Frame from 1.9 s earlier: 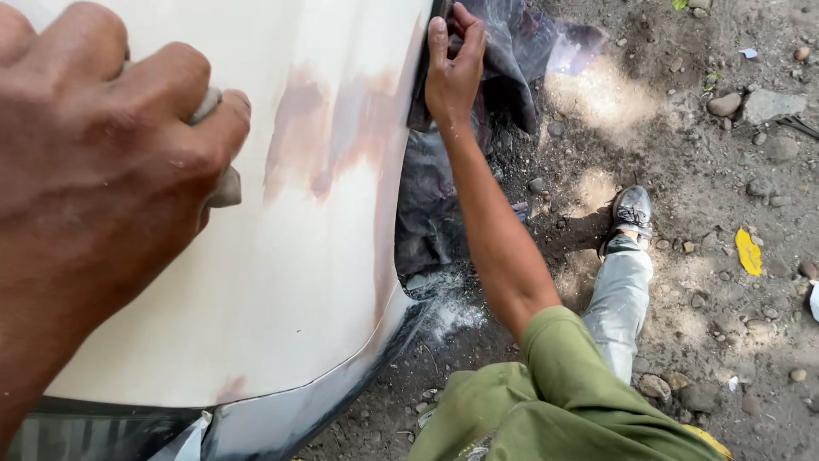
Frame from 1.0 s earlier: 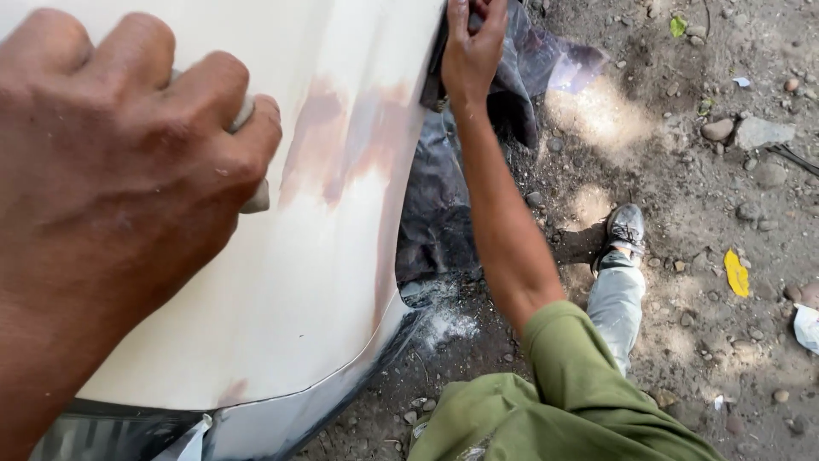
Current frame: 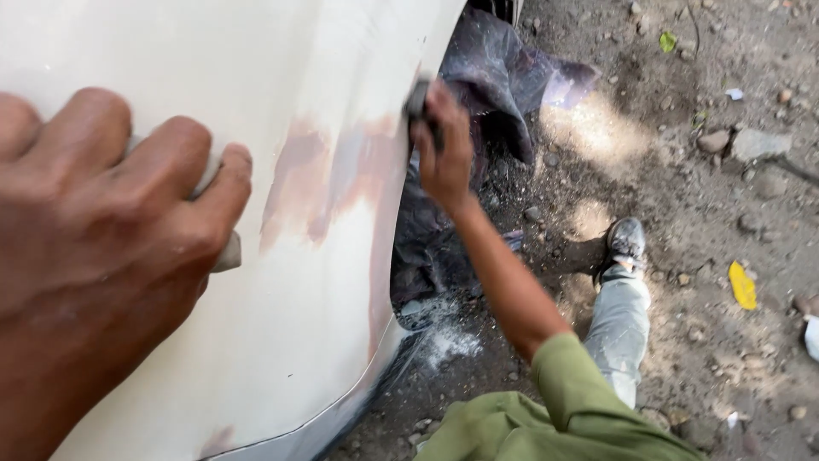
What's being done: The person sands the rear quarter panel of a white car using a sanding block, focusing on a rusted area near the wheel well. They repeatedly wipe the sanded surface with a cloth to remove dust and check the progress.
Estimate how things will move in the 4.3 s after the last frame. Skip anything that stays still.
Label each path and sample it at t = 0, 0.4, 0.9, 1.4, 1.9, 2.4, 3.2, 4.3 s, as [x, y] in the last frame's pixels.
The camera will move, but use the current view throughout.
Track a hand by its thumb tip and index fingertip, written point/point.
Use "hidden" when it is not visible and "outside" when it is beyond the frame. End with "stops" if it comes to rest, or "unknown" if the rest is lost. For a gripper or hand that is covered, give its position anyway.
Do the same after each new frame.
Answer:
black sanding block with sandpaper: [420, 122] [426, 84] [428, 46] [412, 114] [431, 65] [420, 99] [408, 116] [411, 82]
crumpled grey cloth: [223, 248] [186, 211] [183, 205] [190, 198] [195, 201] [197, 196] [212, 204] outside
left hand: [197, 211]/[215, 161] [183, 236]/[207, 159] [184, 236]/[203, 155] [185, 211]/[206, 149] [182, 204]/[213, 148] [177, 202]/[212, 147] [193, 205]/[213, 150] [214, 62]/[179, 42]
right hand: [420, 125]/[428, 97] [428, 68]/[444, 39] [428, 7]/outside [407, 109]/[420, 77] [427, 59]/[442, 26] [413, 94]/[426, 61] [405, 97]/[420, 65] [410, 69]/[419, 45]

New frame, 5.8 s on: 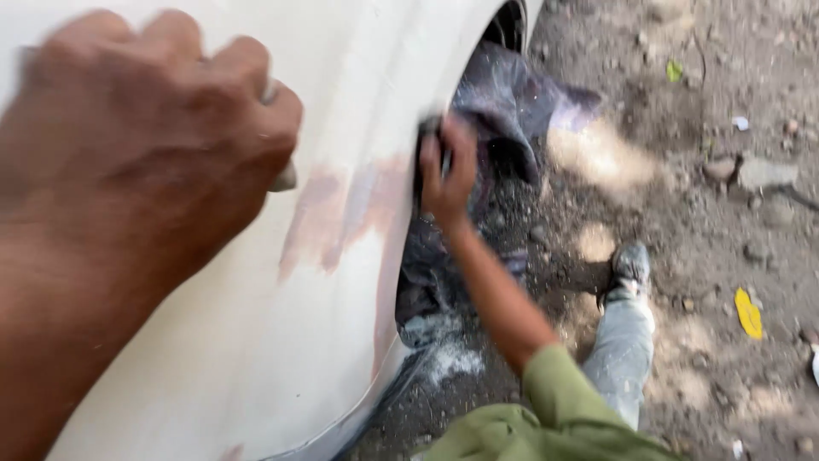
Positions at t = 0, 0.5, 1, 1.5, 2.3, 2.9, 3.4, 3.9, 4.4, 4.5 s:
black sanding block with sandpaper: [430, 160] [454, 101] [435, 126] [412, 210] [422, 174] [441, 118] [445, 91] [425, 169] [416, 189] [429, 137]
crumpled grey cloth: [276, 160] [275, 179] [276, 169] [291, 114] [292, 119] [297, 133] [291, 127] [297, 124] [299, 155] [299, 161]
left hand: [251, 129]/[201, 136] [224, 132]/[198, 157] [258, 108]/[262, 82] [275, 88]/[299, 46] [248, 76]/[222, 106] [257, 93]/[247, 98] [261, 97]/[273, 80] [270, 93]/[271, 75] [269, 100]/[240, 109] [260, 113]/[232, 130]
right hand: [429, 146]/[441, 122] [449, 93]/[457, 76] [436, 109]/[448, 86] [411, 197]/[424, 172] [423, 156]/[439, 134] [443, 89]/[461, 74] [447, 61]/[462, 38] [425, 150]/[442, 126] [416, 160]/[431, 137] [433, 110]/[447, 90]

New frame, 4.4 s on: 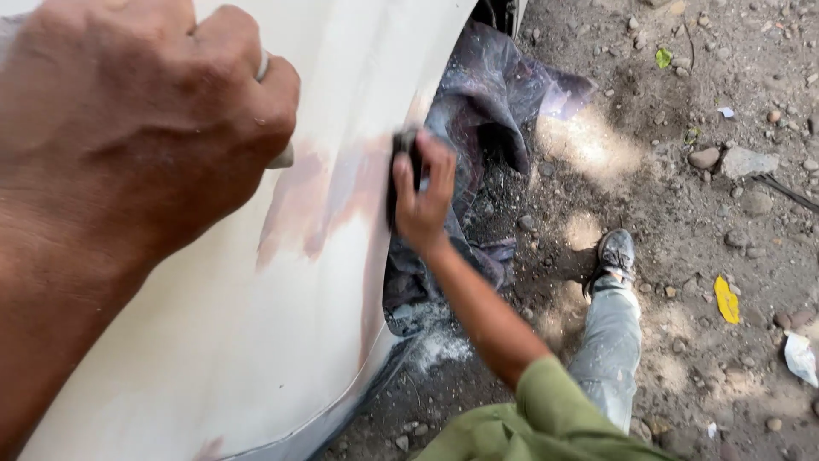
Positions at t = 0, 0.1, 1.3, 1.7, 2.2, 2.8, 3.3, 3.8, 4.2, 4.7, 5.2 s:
black sanding block with sandpaper: [403, 179] [417, 125] [411, 160] [466, 167] [446, 179] [465, 121] [449, 133] [439, 171] [398, 186] [394, 217] [425, 126]
crumpled grey cloth: [275, 143] [275, 150] [291, 130] [296, 132] [312, 127] [306, 139] [302, 152] [308, 149] [288, 101] [93, 41] outside
left hand: [239, 82]/[207, 91] [230, 96]/[199, 115] [239, 64]/[205, 71] [256, 82]/[223, 85] [216, 73]/[208, 103] [204, 74]/[198, 105] [226, 74]/[215, 107] [229, 83]/[224, 110] [223, 84]/[249, 62] [254, 61]/[213, 99] [289, 20]/[260, 48]
right hand: [404, 149]/[419, 125] [422, 96]/[436, 76] [410, 140]/[426, 121] [440, 133]/[462, 77] [409, 151]/[425, 91] [453, 76]/[449, 70] [448, 107]/[455, 61] [429, 157]/[419, 117] [392, 179]/[414, 147] [390, 205]/[410, 172] [427, 114]/[453, 81]

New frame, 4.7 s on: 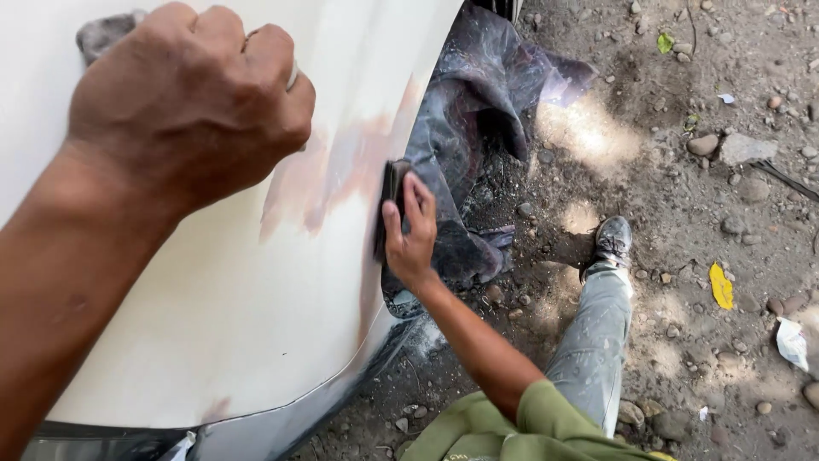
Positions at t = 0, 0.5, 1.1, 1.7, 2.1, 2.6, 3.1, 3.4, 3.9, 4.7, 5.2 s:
black sanding block with sandpaper: [393, 209] [423, 120] [406, 149] [425, 115] [423, 119] [437, 81] [425, 101] [429, 106] [499, 221] [463, 315] [481, 313]
crumpled grey cloth: [113, 41] outside [134, 110] [149, 114] [151, 109] [160, 114] [154, 105] [155, 110] [454, 264] [416, 347] [416, 338]
left hand: [261, 58]/[222, 95] [293, 20]/[266, 46] [179, 129]/[160, 56] [167, 153]/[170, 62] [195, 138]/[176, 55] [198, 146]/[174, 68] [200, 136]/[168, 53] [209, 119]/[166, 52] [502, 284]/[457, 228] [441, 329]/[444, 309] [441, 322]/[445, 303]
right hand: [389, 197]/[408, 165] [424, 108]/[450, 76] [408, 147]/[424, 113] [427, 100]/[447, 72] [425, 107]/[442, 82] [439, 68]/[461, 46] [428, 96]/[451, 68] [431, 94]/[455, 69] [524, 201]/[473, 203] [472, 346]/[456, 314] [487, 345]/[479, 316]

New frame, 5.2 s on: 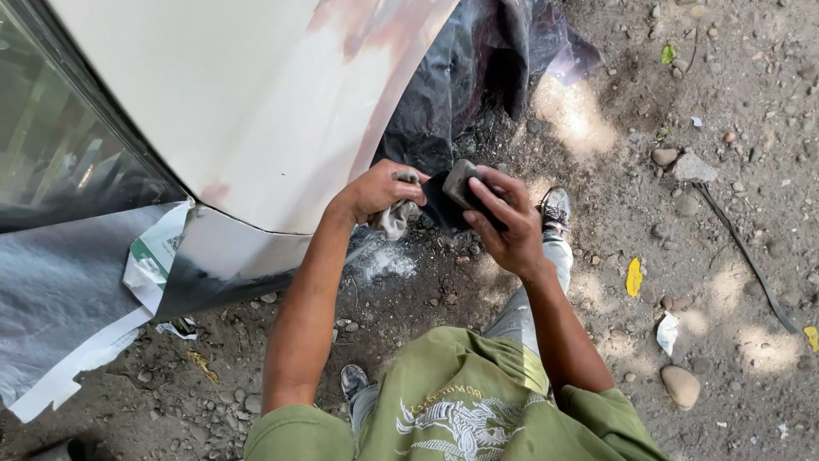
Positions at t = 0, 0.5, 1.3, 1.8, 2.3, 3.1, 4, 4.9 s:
black sanding block with sandpaper: [466, 195] [442, 224] [435, 73] [393, 101] [387, 118] [367, 147] [371, 149] [350, 188]
crumpled grey cloth: [395, 211] [392, 243] [353, 160] [249, 137] [256, 136] [290, 145] [309, 172] [256, 134]
left hand: [423, 200]/[430, 189] [416, 237]/[430, 226] [386, 167]/[365, 118] [318, 131]/[305, 138] [313, 144]/[299, 161] [315, 162]/[306, 163] [315, 170]/[304, 174] [307, 176]/[293, 184]
right hand: [467, 215]/[470, 184] [444, 254]/[438, 223] [426, 69]/[456, 41] [388, 100]/[408, 81] [387, 103]/[409, 84] [363, 138]/[386, 121] [363, 153]/[385, 138] [347, 183]/[368, 164]

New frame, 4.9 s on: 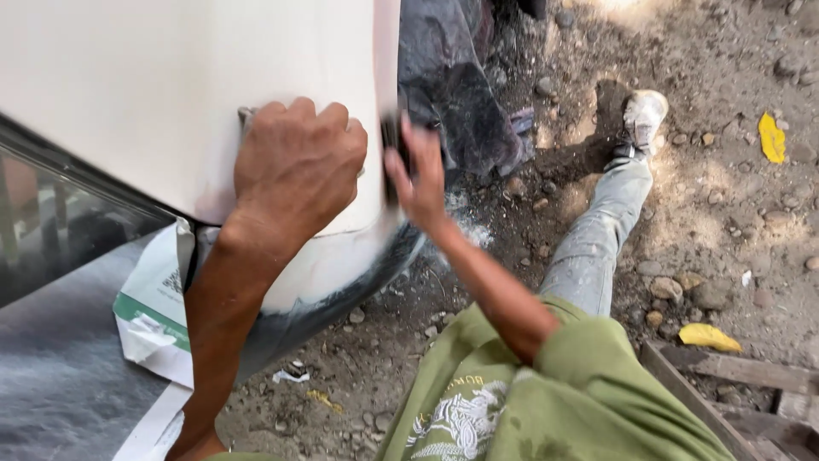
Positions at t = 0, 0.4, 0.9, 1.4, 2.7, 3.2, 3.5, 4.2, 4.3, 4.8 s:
black sanding block with sandpaper: [394, 156] [396, 147] [401, 196] [390, 144] [397, 143] [391, 81] [391, 66] outside outside outside
crumpled grey cloth: [251, 119] [355, 146] [352, 144] [353, 145] [355, 148] [356, 150] [356, 151] [357, 163] stops
left hand: [335, 149]/[323, 166] [351, 145]/[343, 133] [353, 144]/[352, 122] [346, 154]/[359, 112] [346, 159]/[361, 107] [349, 161]/[366, 108] [345, 159]/[364, 109] [346, 157]/[363, 117] [348, 163]/[365, 120] [342, 152]/[360, 121]
right hand: [388, 153]/[404, 118] [391, 144]/[402, 111] [392, 200]/[403, 172] [383, 148]/[394, 116] [391, 146]/[403, 122] [383, 72]/[400, 42] [384, 56]/[400, 26] outside outside outside

